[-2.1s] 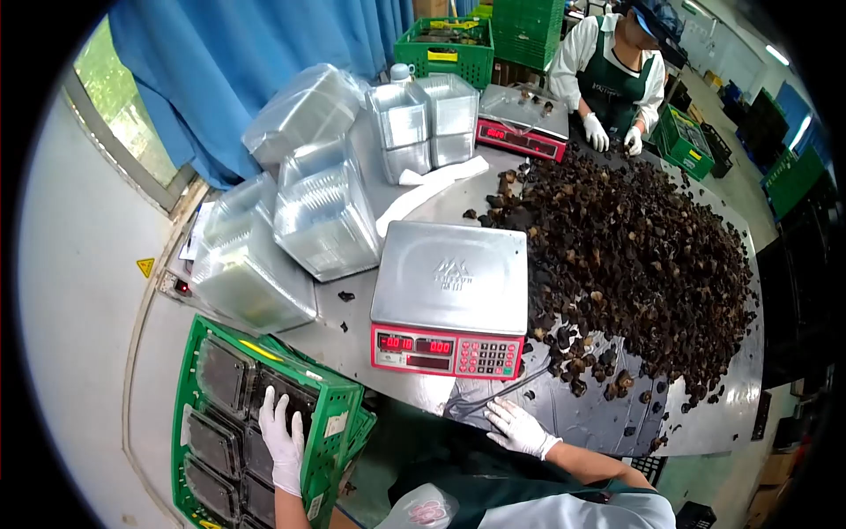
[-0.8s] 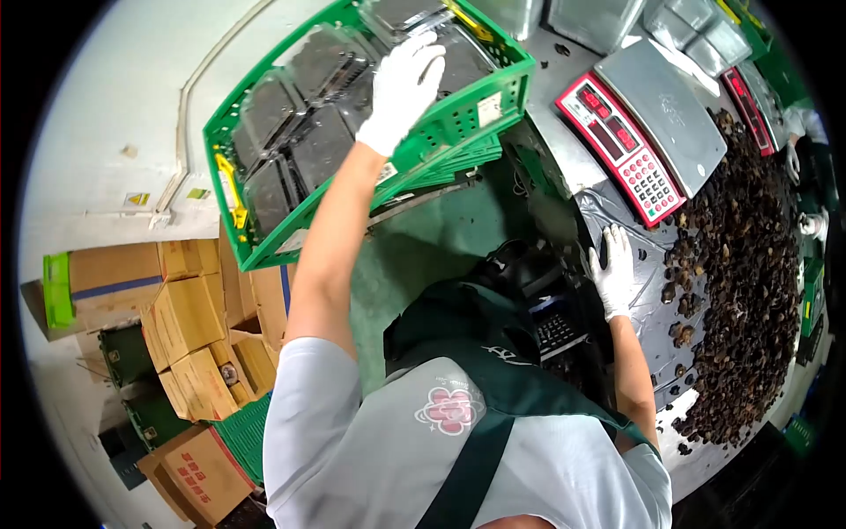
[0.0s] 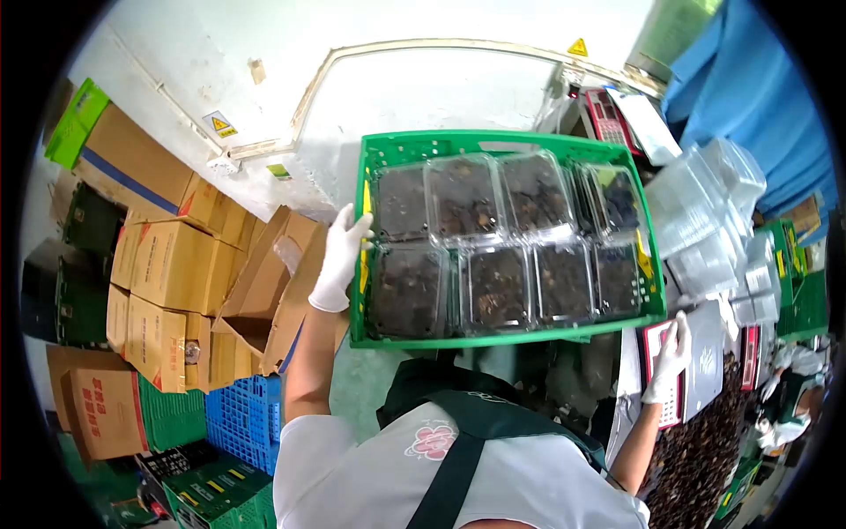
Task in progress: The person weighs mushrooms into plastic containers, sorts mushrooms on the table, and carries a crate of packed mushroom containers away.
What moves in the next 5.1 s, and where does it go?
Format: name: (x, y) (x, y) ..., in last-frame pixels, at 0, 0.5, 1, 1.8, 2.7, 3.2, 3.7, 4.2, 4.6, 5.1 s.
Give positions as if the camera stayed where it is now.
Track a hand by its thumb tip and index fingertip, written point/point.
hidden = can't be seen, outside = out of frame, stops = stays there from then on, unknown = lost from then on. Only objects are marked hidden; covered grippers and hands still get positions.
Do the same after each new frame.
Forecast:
green crate of packed mushroom containers: (502, 241) (508, 246) (495, 213) (396, 277) (261, 455) (246, 516) outside (196, 527) (195, 517) (190, 515)
left hand: (369, 216)/(362, 206) (373, 215)/(364, 209) (375, 217)/(377, 223) (282, 416)/(284, 410) outside outside outside outside outside outside
right hand: (674, 325)/(681, 315) (629, 198)/(626, 205) (521, 156)/(521, 167) (446, 205)/(452, 213) (177, 402)/(197, 398) (160, 481)/(172, 477) (158, 513)/(167, 509) (149, 502)/(157, 502) (158, 509)/(161, 508) (160, 505)/(162, 507)

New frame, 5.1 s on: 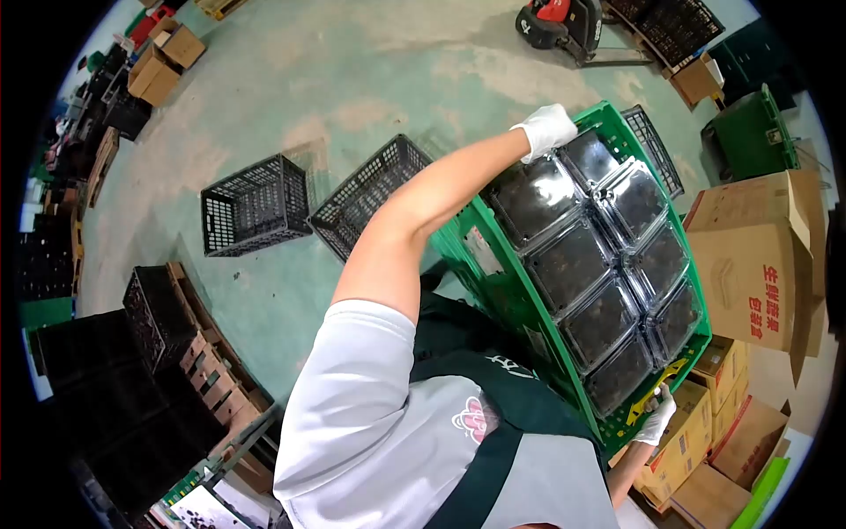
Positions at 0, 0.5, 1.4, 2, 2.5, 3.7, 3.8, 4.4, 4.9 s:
green crate of packed mushroom containers: (598, 271) (596, 266) (585, 263) (594, 263) (610, 302) (613, 302) (621, 315) (618, 291) (586, 248)
left hand: (565, 131)/(559, 132) (577, 129)/(569, 142) (560, 123)/(555, 133) (566, 114)/(558, 131) stops
right hand: (665, 384)/(660, 387) (662, 389)/(656, 394) (668, 377)/(661, 382) (674, 378)/(665, 379) (632, 390)/(621, 380) (635, 392)/(621, 372) (655, 407)/(648, 381) stops

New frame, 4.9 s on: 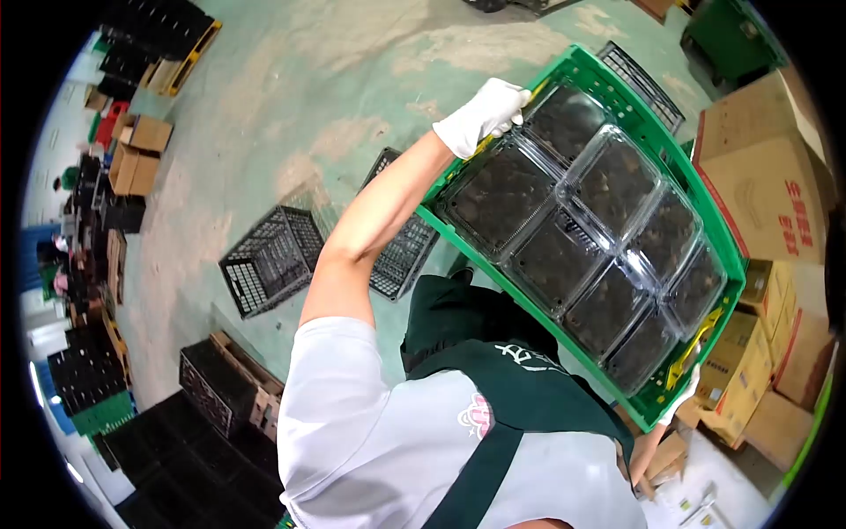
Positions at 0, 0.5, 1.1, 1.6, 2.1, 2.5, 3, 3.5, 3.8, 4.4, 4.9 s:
green crate of packed mushroom containers: (595, 231) (562, 210) (597, 235) (590, 244) (585, 242) (582, 221) (586, 160) (622, 135) (626, 150) (641, 147) (617, 227)
left hand: (530, 96)/(531, 101) (471, 142)/(490, 159) (490, 152)/(497, 157) (480, 158)/(489, 179) (483, 161)/(489, 180) (471, 165)/(469, 179) (489, 151)/(489, 157) (504, 143)/(494, 143) (511, 131)/(516, 135) (583, 61)/(605, 57) (586, 76)/(603, 82)
right hand: (698, 366)/(695, 343) (700, 342)/(698, 340) (710, 341)/(707, 351) (715, 330)/(708, 344) (711, 342)/(710, 354) (678, 370)/(685, 381) (655, 342)/(664, 358) (658, 338)/(666, 354) (649, 355)/(654, 374) (625, 449)/(621, 449) (427, 316)/(428, 314)

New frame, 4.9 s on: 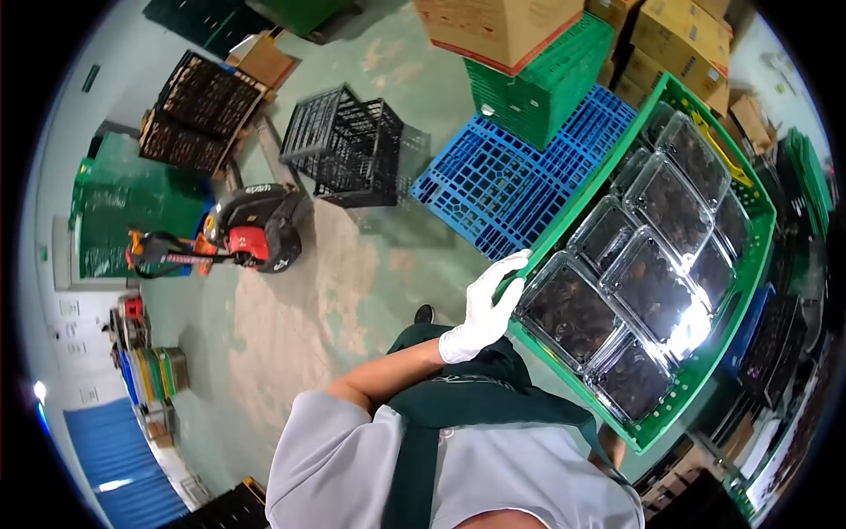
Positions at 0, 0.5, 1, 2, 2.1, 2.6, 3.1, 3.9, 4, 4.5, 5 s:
green crate of packed mushroom containers: (650, 264) (599, 226) (479, 108) (442, 123) (439, 118) (464, 113) (464, 119) (419, 116) (413, 117) (424, 110) (418, 118)
stack of three filled green crates: hidden hidden hidden (460, 214) hidden hidden hidden (471, 239) (460, 236) (478, 250) (496, 263)
left hand: (516, 282)/(524, 261) (440, 153)/(450, 145) (397, 63)/(391, 49) (333, 100)/(337, 90) (321, 116)/(326, 105) (312, 102)/(315, 90) (317, 83)/(315, 84) (303, 104)/(306, 93) (298, 105)/(301, 92) (291, 98)/(296, 88) (288, 105)/(291, 95)
right hand: (645, 399)/(639, 393) (571, 382)/(565, 376) (422, 201)/(422, 202) (607, 252)/(624, 232) (607, 257)/(623, 233) (579, 225)/(590, 202) (548, 218)/(559, 197) (557, 222)/(560, 194) (554, 219)/(558, 192) (531, 206)/(539, 183) (541, 208)/(547, 186)

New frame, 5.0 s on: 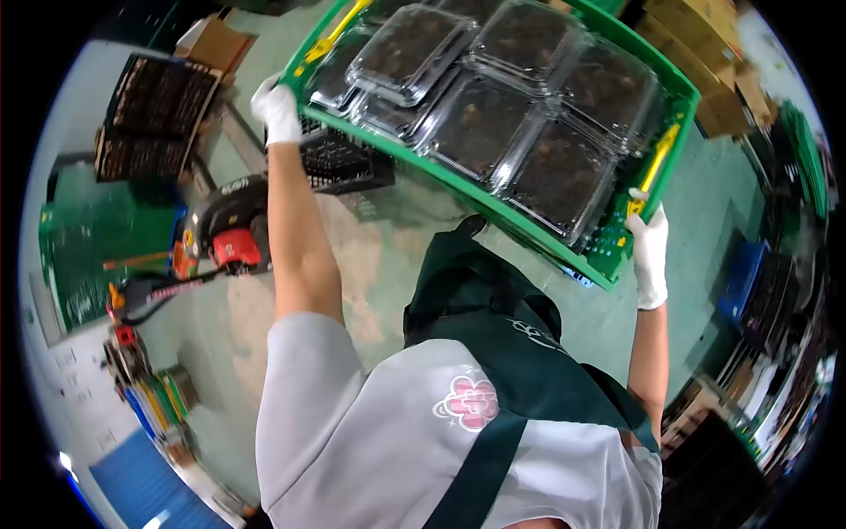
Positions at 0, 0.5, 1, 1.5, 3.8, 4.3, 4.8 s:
green crate of packed mushroom containers: (496, 106) (496, 90) (569, 109) (550, 105) hidden hidden hidden
stack of three filled green crates: (529, 241) (544, 209) (558, 177) stops
left hand: (278, 87)/(280, 74) (281, 70)/(269, 65) (628, 230)/(637, 181) (629, 214)/(631, 187) unknown
right hand: (629, 217)/(632, 192) (641, 264)/(642, 246) (547, 392)/(543, 394) (542, 394)/(537, 393) (778, 289)/(775, 291) (783, 299)/(781, 303) (787, 270)/(785, 273)

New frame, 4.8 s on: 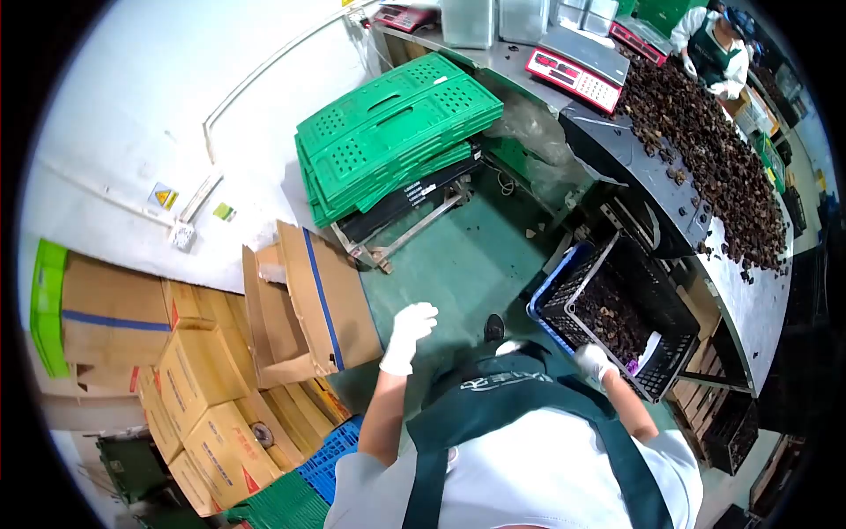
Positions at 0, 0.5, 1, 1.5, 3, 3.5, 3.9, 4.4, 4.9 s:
empty foldable green crate: (394, 122) (394, 122) (399, 132) (395, 128) (400, 163) (401, 165) (437, 132) stops
left hand: (420, 316)/(429, 307) (372, 141)/(366, 136) (388, 106)/(384, 110) (353, 47)/(345, 51) (378, 124)/(366, 128) (310, 118)/(297, 127) (411, 16)/(412, 10) (520, 1)/outside outside
right hand: (575, 359)/(579, 363) (506, 208)/(508, 214) (430, 132)/(437, 137) (388, 107)/(393, 98) (423, 73)/(435, 73) (472, 29)/(486, 33) (528, 80)/(531, 89) (588, 149)/(588, 160) (652, 176)/(648, 187)

